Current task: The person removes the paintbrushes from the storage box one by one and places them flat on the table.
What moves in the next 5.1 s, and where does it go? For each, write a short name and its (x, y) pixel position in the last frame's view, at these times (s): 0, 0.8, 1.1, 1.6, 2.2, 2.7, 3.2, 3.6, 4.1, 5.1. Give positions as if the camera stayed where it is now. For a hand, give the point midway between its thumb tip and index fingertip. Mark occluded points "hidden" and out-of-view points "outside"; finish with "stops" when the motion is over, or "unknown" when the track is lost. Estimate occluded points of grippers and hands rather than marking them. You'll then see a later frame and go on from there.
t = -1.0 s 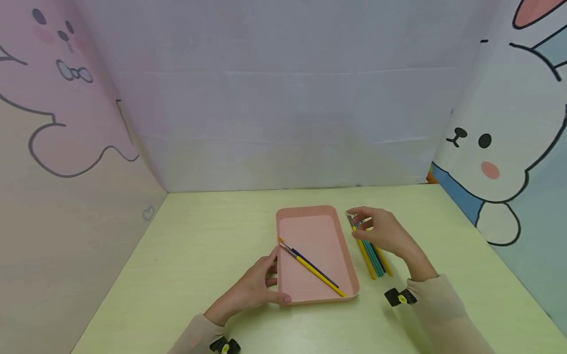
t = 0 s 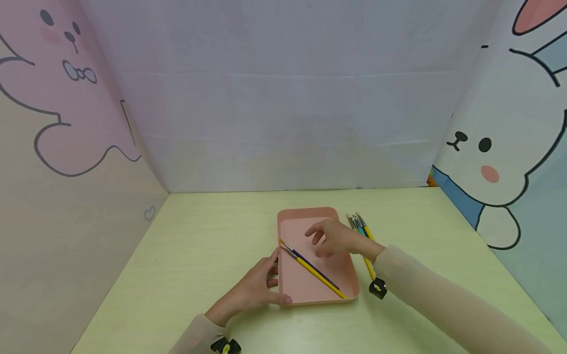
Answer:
thin dark blue paintbrush: (310, 265) (310, 265) (311, 264) (312, 261) (314, 251) (321, 237) (337, 226) (353, 225) (370, 224) (385, 230)
right hand: (310, 246) (306, 259) (306, 259) (305, 258) (307, 246) (315, 231) (332, 221) (347, 218) (365, 217) (380, 225)

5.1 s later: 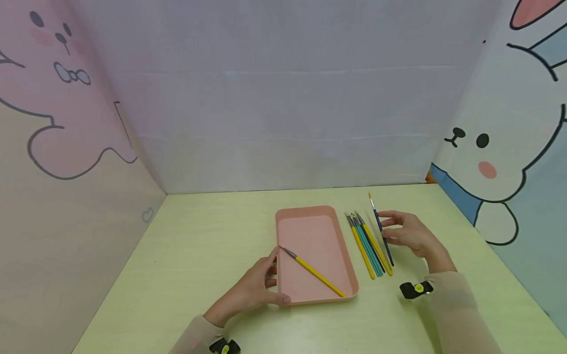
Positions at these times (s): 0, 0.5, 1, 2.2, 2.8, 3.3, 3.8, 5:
thin dark blue paintbrush: (382, 230) (380, 236) (379, 241) (376, 244) (374, 249) stops
right hand: (378, 223) (378, 229) (378, 233) (374, 236) (374, 232) (363, 227) (336, 232) (304, 262)

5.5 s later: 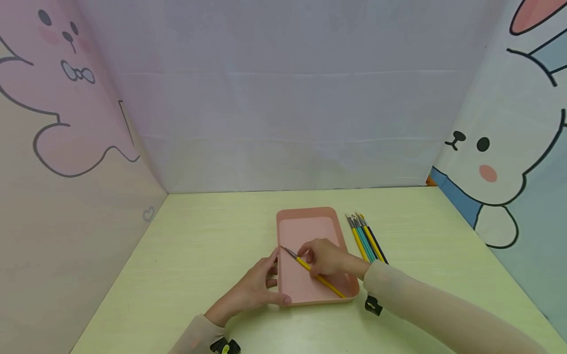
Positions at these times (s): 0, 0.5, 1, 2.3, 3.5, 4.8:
yellow paintbrush: (313, 272) (314, 270) (317, 262) (351, 231) (386, 228) (387, 241)
right hand: (304, 267) (305, 265) (307, 254) (345, 220) (381, 216) (382, 232)

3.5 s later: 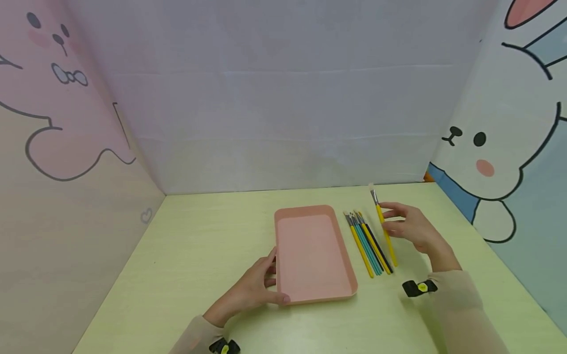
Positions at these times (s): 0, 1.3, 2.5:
yellow paintbrush: (384, 225) (385, 238) (382, 245)
right hand: (379, 214) (380, 229) (375, 233)

